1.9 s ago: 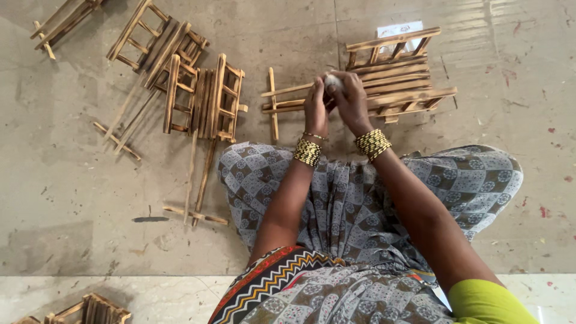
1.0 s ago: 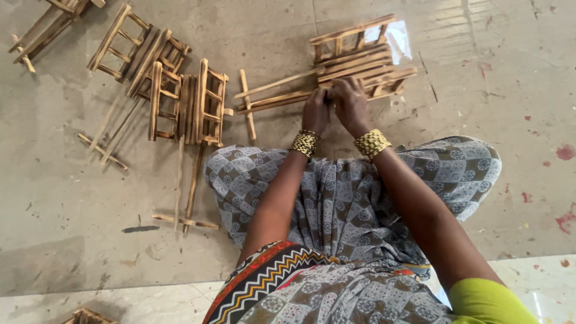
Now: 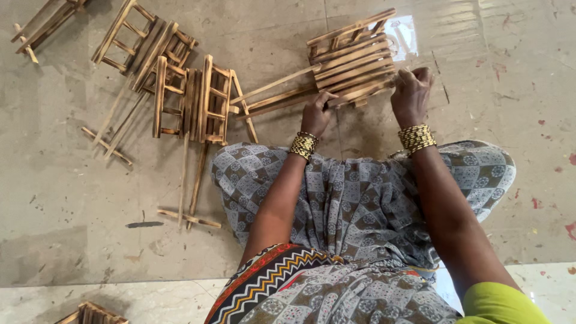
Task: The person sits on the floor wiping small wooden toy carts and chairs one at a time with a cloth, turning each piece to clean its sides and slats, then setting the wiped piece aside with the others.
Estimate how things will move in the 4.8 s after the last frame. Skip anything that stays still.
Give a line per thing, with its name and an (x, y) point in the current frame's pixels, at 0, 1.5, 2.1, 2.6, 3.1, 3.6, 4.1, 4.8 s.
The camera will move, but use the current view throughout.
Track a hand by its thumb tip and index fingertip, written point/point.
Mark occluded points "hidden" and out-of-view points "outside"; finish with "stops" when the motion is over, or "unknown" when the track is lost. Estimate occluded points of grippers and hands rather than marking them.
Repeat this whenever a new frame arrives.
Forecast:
wooden toy cart: (344, 70) (356, 89) (360, 98) (361, 109) (372, 107) (365, 110) (364, 110) (378, 104)
small whitish cloth: (399, 79) (369, 68) (404, 53) (381, 58) (340, 70) (400, 60) (406, 63) (346, 90)
left hand: (332, 104)/(337, 94) (346, 122)/(343, 112) (349, 63)/(351, 53) (342, 77)/(345, 66) (341, 75)/(343, 64) (345, 77)/(346, 64) (344, 76)/(346, 65) (275, 91)/(242, 93)
right hand: (398, 72)/(397, 66) (356, 64)/(365, 62) (393, 47)/(403, 34) (371, 58)/(372, 47) (340, 69)/(333, 60) (392, 65)/(398, 48) (406, 61)/(406, 49) (347, 99)/(346, 82)

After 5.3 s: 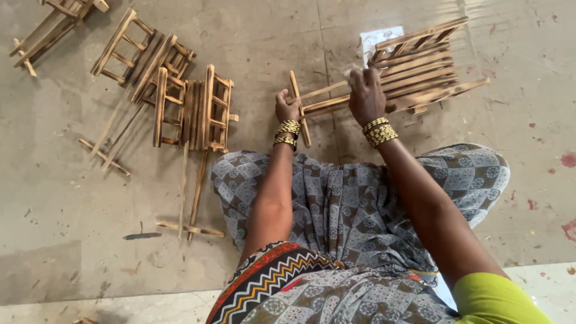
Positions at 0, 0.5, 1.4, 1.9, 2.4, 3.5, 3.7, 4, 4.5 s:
wooden toy cart: (405, 79) (406, 80) (411, 80) (408, 79) (413, 82) (410, 90) (410, 89) (410, 90) (411, 82)
small whitish cloth: (353, 75) (312, 112) (377, 68) (288, 85) (366, 83) (351, 95) (316, 95) (312, 100) (308, 78)
left hand: (301, 86)/(284, 79) (310, 101)/(298, 99) (312, 108)/(300, 90) (306, 94)/(298, 85) (307, 108)/(306, 76) (307, 107)/(277, 85) (310, 102)/(294, 101) (310, 89)/(295, 102) (291, 69)/(306, 68)
right hand: (356, 78)/(352, 62) (311, 112)/(306, 99) (367, 81)/(380, 52) (283, 95)/(273, 77) (360, 85)/(367, 70) (343, 100)/(348, 84) (313, 104)/(307, 87) (312, 107)/(308, 92) (308, 84)/(306, 69)

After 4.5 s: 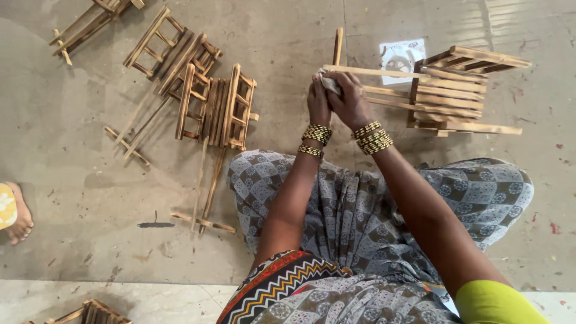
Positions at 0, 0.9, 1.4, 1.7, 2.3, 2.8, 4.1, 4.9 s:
wooden toy cart: (434, 94) (438, 97) (424, 87) (420, 84) (405, 74) (412, 76) (420, 76) (403, 69)
small whitish cloth: (329, 83) (369, 48) (390, 90) (348, 72) (349, 60) (380, 73) (387, 48) (382, 84)
left hand: (313, 73)/(328, 74) (328, 73)/(341, 67) (325, 61)/(322, 58) (324, 47)/(318, 42) (309, 53)/(306, 47) (315, 62)/(309, 49) (331, 76)/(326, 58) (317, 70)/(314, 59)
right hand: (330, 89)/(329, 74) (371, 56)/(367, 36) (395, 100)/(397, 81) (353, 86)/(356, 67) (339, 66)/(348, 70) (375, 65)/(383, 60) (385, 59)/(392, 44) (391, 101)/(391, 88)

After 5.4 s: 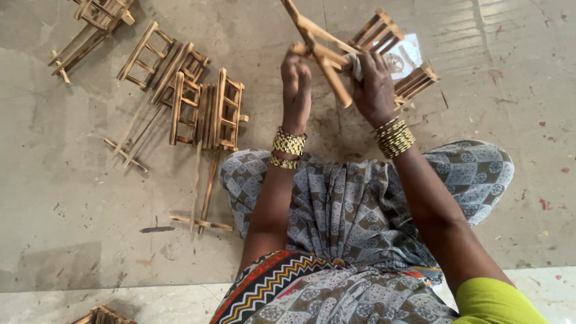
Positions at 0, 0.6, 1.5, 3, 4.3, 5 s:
wooden toy cart: (376, 56) (359, 96) (350, 83) (369, 80) (359, 68) (356, 71)
small whitish cloth: (355, 67) (370, 66) (333, 87) (333, 93) (363, 90) (400, 85)
left hand: (306, 68)/(301, 49) (342, 39)/(337, 16) (339, 23)/(348, 4) (257, 92)/(283, 70) (355, 94)/(356, 87) (357, 103)/(353, 78)
right hand: (351, 73)/(354, 59) (362, 71)/(368, 52) (334, 97)/(323, 82) (343, 99)/(337, 88) (364, 94)/(358, 87) (393, 86)/(387, 77)

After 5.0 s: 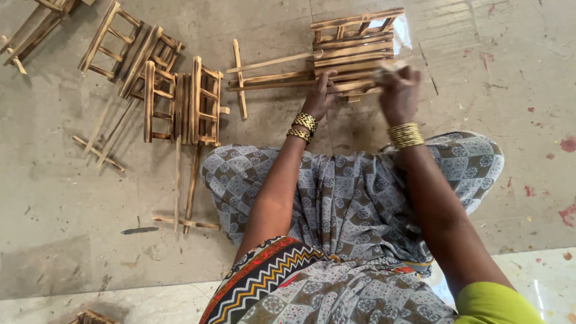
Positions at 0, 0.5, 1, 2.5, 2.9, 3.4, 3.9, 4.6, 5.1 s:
small whitish cloth: (389, 71) (335, 88) (345, 74) (349, 63) (348, 63) (336, 70) (348, 81) (381, 56) (376, 47)
left hand: (344, 90)/(340, 64) (340, 91)/(340, 62) (350, 76)/(344, 60) (340, 44)/(350, 44) (333, 46)/(350, 51) (347, 56)/(334, 59) (345, 54)/(353, 56) (346, 99)/(344, 89) (355, 105)/(348, 93)
right hand: (381, 72)/(375, 62) (330, 81)/(331, 71) (349, 70)/(343, 59) (357, 55)/(357, 59) (334, 76)/(338, 62) (352, 57)/(354, 47) (343, 66)/(349, 60) (370, 43)/(373, 45) (366, 43)/(372, 43)

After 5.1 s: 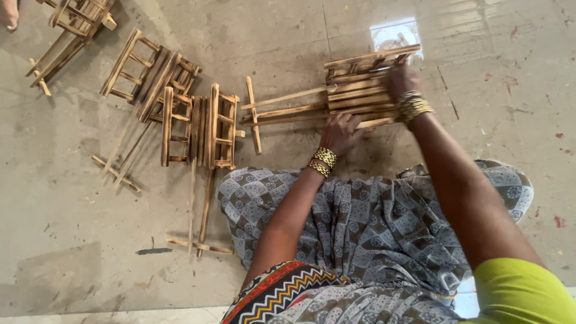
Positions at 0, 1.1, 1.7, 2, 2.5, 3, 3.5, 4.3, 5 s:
wooden toy cart: (355, 92) (356, 94) (355, 83) (355, 84) (355, 84) (357, 88) (358, 89) (362, 87) (306, 90)
small whitish cloth: (392, 68) (389, 88) (383, 100) (373, 105) (415, 99) (414, 73) (425, 92) (381, 83) (320, 78)
wooden toy cart: (200, 134) (200, 134) (200, 134) (200, 134) (200, 134) (200, 134) (200, 134) (200, 134) (179, 138)
left hand: (370, 127)/(363, 114) (371, 126)/(360, 113) (369, 115)/(359, 98) (361, 111)/(355, 87) (375, 123)/(363, 105) (383, 131)/(373, 111) (389, 120)/(383, 101) (297, 94)/(280, 95) (196, 120)/(211, 122)
right hand: (383, 65)/(389, 64) (379, 98)/(384, 95) (382, 104)/(375, 94) (368, 105)/(363, 94) (412, 92)/(411, 102) (411, 67)/(416, 64) (428, 77)/(421, 94) (387, 90)/(384, 75) (330, 86)/(322, 71)

